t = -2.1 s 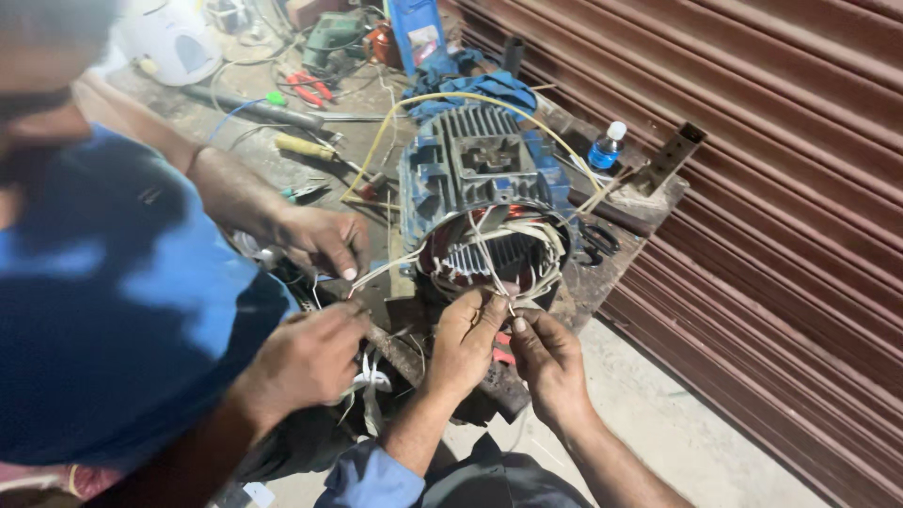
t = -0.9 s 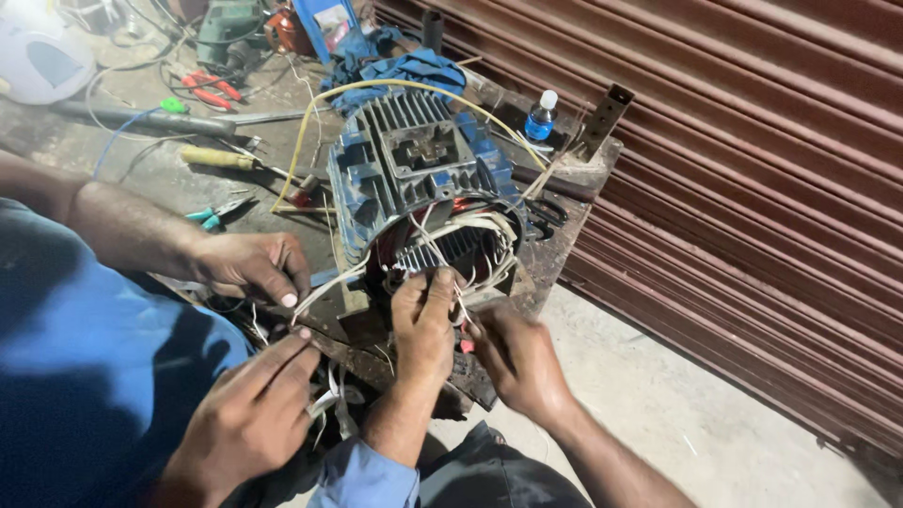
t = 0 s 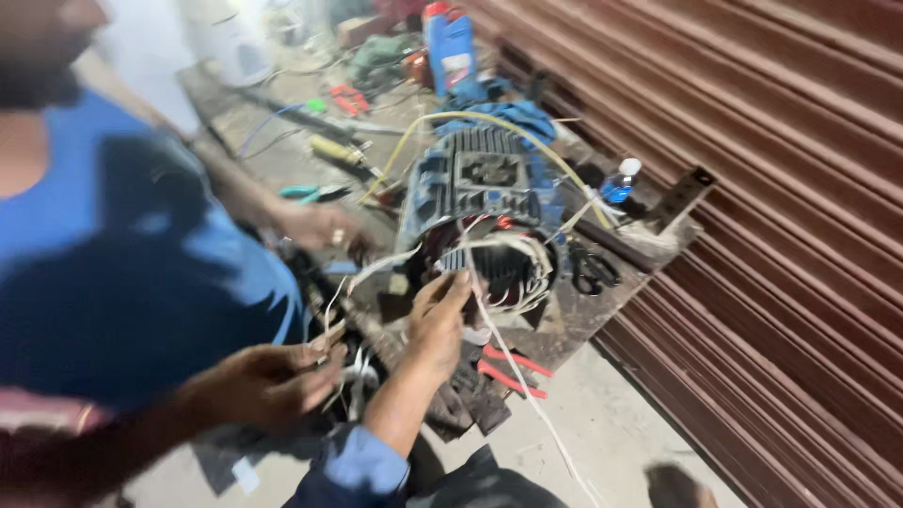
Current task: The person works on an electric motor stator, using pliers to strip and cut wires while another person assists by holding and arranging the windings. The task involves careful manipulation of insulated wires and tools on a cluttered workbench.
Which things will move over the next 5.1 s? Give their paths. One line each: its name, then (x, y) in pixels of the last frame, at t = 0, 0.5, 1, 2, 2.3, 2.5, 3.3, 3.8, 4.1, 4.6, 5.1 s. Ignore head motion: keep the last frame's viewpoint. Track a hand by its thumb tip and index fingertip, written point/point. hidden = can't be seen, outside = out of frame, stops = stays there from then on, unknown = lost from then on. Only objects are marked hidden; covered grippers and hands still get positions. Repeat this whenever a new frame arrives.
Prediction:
large red-handled pliers: (491, 363) (491, 363) (491, 363) (413, 362) (411, 358) (414, 363) (409, 363) (402, 357) (407, 361) (410, 377) (396, 356)
white lead wire with double sleeve: (350, 284) (370, 241) (376, 248) (403, 297) stops
left hand: (463, 275)/(480, 283) (382, 368)/(386, 370) (333, 265)/(357, 282) (388, 292)/(398, 304) (396, 298)/(406, 304) (398, 300)/(407, 305) (396, 302)/(407, 308) (396, 303)/(406, 311) (396, 304)/(406, 307) (395, 300)/(405, 300) (392, 301)/(401, 310)
right hand: (635, 444)/(631, 445) (582, 384)/(586, 374) (520, 373)/(531, 344) (427, 428)/(445, 397) (424, 414)/(445, 392) (427, 419)/(445, 406) (421, 421)/(444, 384) (420, 416)/(437, 381) (416, 420)/(433, 394) (407, 445)/(428, 411) (406, 409)/(427, 384)

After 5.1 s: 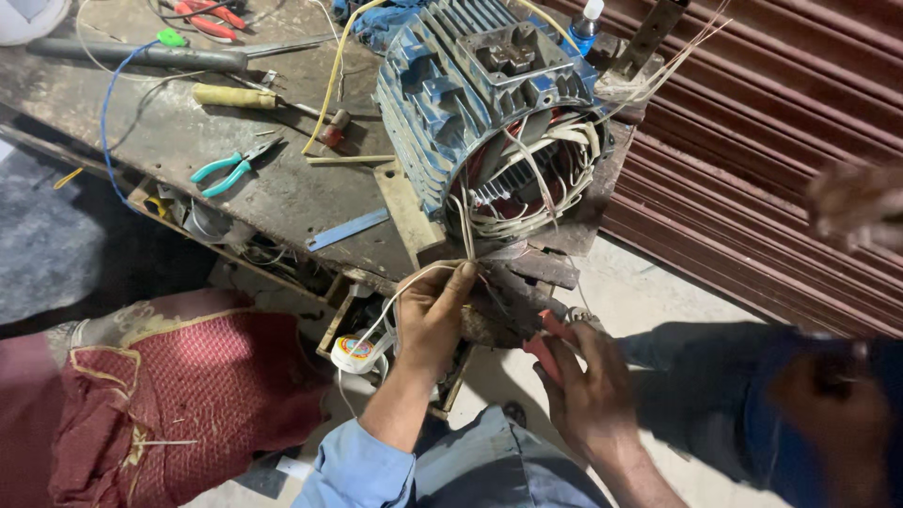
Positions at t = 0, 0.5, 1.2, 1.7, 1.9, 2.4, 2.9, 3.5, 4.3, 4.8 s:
large red-handled pliers: (535, 326) (521, 346) (511, 347) (529, 330) (530, 329) (524, 347) (527, 318) (535, 336) (532, 328) (532, 316)
left hand: (469, 269)/(479, 273) (464, 266)/(475, 271) (466, 262)/(477, 264) (463, 265)/(473, 267) (462, 266)/(470, 265) (458, 265)/(466, 264) (461, 263)/(468, 262) (471, 263)/(478, 263) (470, 265)/(478, 268) (459, 265)/(453, 254)
right hand: (536, 368)/(546, 334) (527, 403)/(521, 365) (522, 386)/(506, 375) (538, 374)/(549, 332) (539, 371)/(548, 333) (530, 416)/(515, 376) (541, 358)/(548, 326) (543, 390)/(527, 360) (538, 368)/(555, 339) (548, 354)/(561, 331)

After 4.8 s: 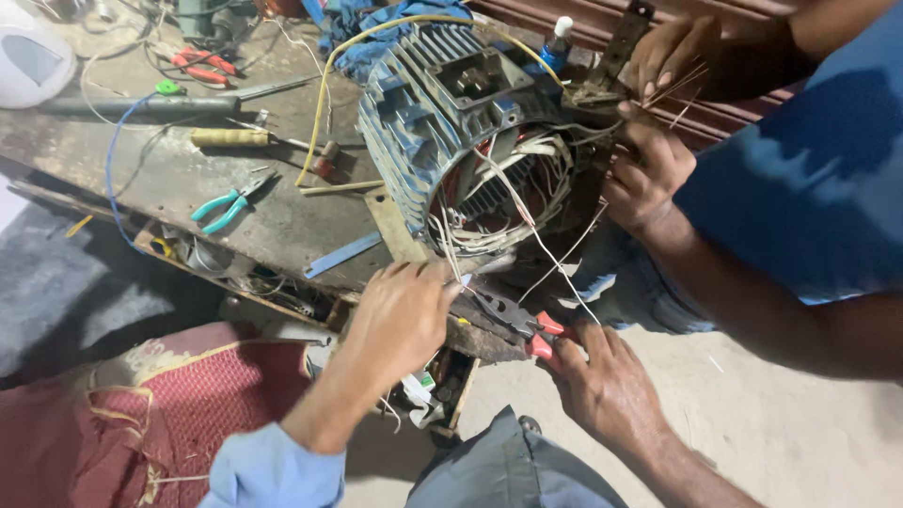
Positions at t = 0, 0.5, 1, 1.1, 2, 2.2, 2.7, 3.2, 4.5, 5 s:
large red-handled pliers: (529, 326) (534, 335) (523, 310) (521, 302) (510, 299) (509, 301) (507, 304) (529, 309) (529, 363) (517, 311)
left hand: (450, 282)/(445, 272) (459, 283)/(467, 272) (470, 289)/(483, 285) (466, 289)/(477, 285) (454, 292)/(463, 281) (456, 293)/(464, 285) (454, 292)/(460, 288) (457, 292)/(467, 297) (460, 296)/(463, 283) (458, 293)/(455, 281)
right hand: (548, 363)/(559, 339) (553, 375)/(562, 389) (524, 346)/(534, 311) (521, 335)/(532, 303) (528, 333)/(525, 301) (529, 334)/(524, 301) (525, 328)/(541, 314) (515, 347)/(516, 345) (539, 405)/(544, 410) (517, 333)/(513, 305)

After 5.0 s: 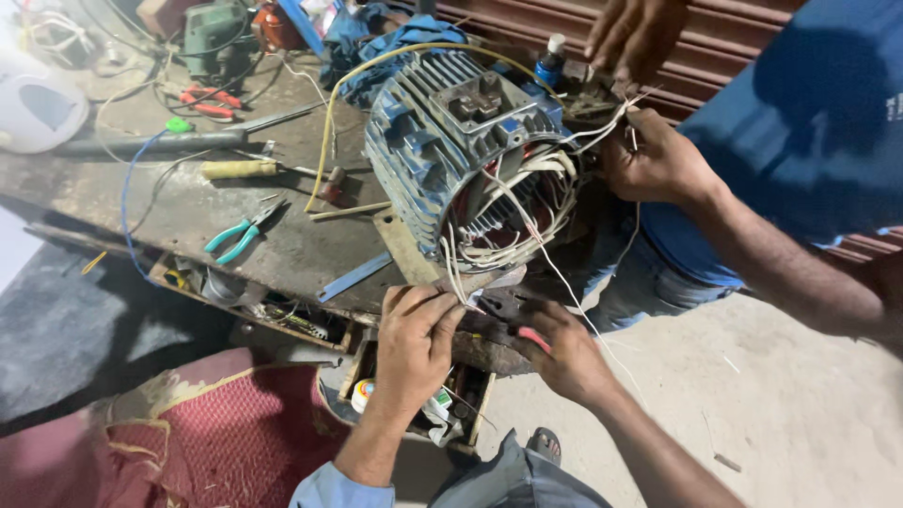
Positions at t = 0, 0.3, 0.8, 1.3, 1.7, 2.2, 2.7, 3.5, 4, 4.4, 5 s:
large red-handled pliers: (516, 323) (527, 326) (546, 332) (546, 332) (546, 332) (546, 332) (533, 327) (532, 332) (537, 298) (530, 288) (526, 290)
white lead wire with double sleeve: (464, 302) (477, 301) (459, 306) (468, 307) (487, 308) (475, 312) (463, 304) (438, 296) (428, 288) stops
left hand: (458, 309)/(454, 298) (466, 316)/(469, 306) (452, 315)/(468, 322) (484, 375)/(487, 372) (469, 363)/(466, 348) (474, 307)/(478, 317) (457, 308)/(472, 305) (434, 305)/(446, 299) (422, 300)/(428, 291) (421, 297)/(418, 299) (420, 301)/(416, 304)
right hand: (519, 345)/(513, 317) (491, 312)/(494, 302) (481, 299)/(448, 286) (455, 277)/(457, 279) (490, 316)/(481, 310) (482, 341)/(491, 338) (525, 338)/(541, 321) (546, 375)/(552, 345) (575, 328)/(586, 300) (571, 302)/(588, 287) (564, 301)/(587, 281)

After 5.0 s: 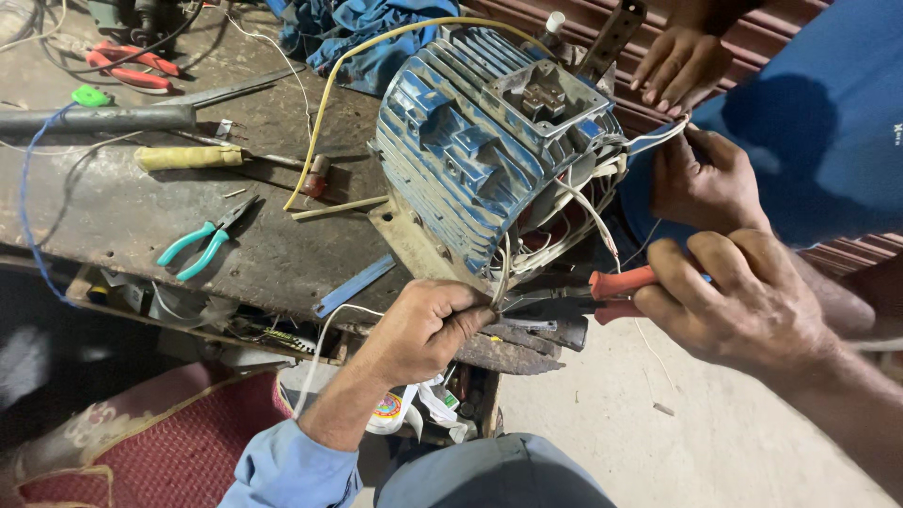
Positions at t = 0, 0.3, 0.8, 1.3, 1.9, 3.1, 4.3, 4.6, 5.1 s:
large red-handled pliers: (590, 295) (585, 294) (590, 299) (591, 328) (547, 336) (544, 320) (698, 331) (842, 198) (841, 167)
white lead wire with double sleeve: (495, 306) (494, 305) (496, 305) (497, 303) (483, 302) (480, 297) (481, 324) stops
left hand: (489, 316)/(480, 319) (487, 319)/(479, 321) (490, 316)/(486, 316) (487, 313)/(489, 305) (466, 306)/(491, 313) (463, 307)/(476, 315) (500, 361)/(494, 353) (545, 355)/(541, 352) (580, 330)/(567, 304)
right hand: (636, 306)/(662, 286) (641, 304)/(662, 279) (647, 310)/(661, 284) (629, 363)/(636, 342) (568, 365)/(569, 348) (556, 361)/(561, 319) (671, 370)/(661, 338) (784, 243)/(767, 230) (784, 212)/(770, 197)

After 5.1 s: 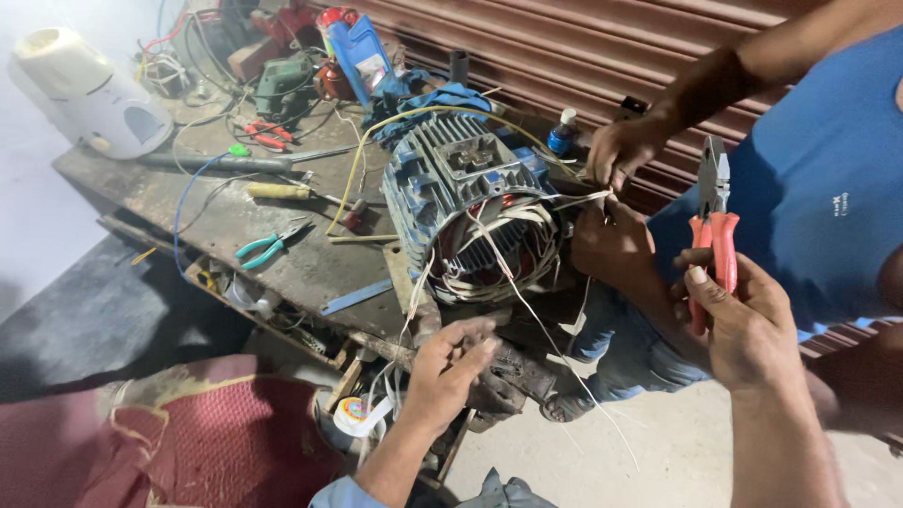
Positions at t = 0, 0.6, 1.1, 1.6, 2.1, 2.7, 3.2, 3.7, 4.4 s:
large red-handled pliers: (713, 226) (523, 154) stops
long yellow insulation sleeve: (430, 109) (430, 109) (430, 109) (430, 109) (430, 109) (421, 106) (581, 256) (634, 233) (615, 193)
white lead wire with double sleeve: (408, 322) (408, 322) (408, 322) (408, 322) (408, 322) (408, 322) (392, 304) (405, 321) (417, 328)
left hand: (491, 348)/(494, 328) (495, 312)/(506, 302) (349, 355)/(355, 350) (357, 387)/(354, 378) (312, 245)/(305, 236) (350, 254)/(346, 261) (360, 314)/(373, 303) (388, 336)/(393, 298) (394, 335)/(400, 329)
right hand: (692, 271)/(687, 258) (667, 262)/(698, 240) (546, 377)/(551, 350) (674, 332)/(665, 306) (704, 407)/(698, 390) (502, 404)/(505, 397) (385, 326)/(367, 296) (436, 320)/(432, 306) (440, 323)/(433, 298)

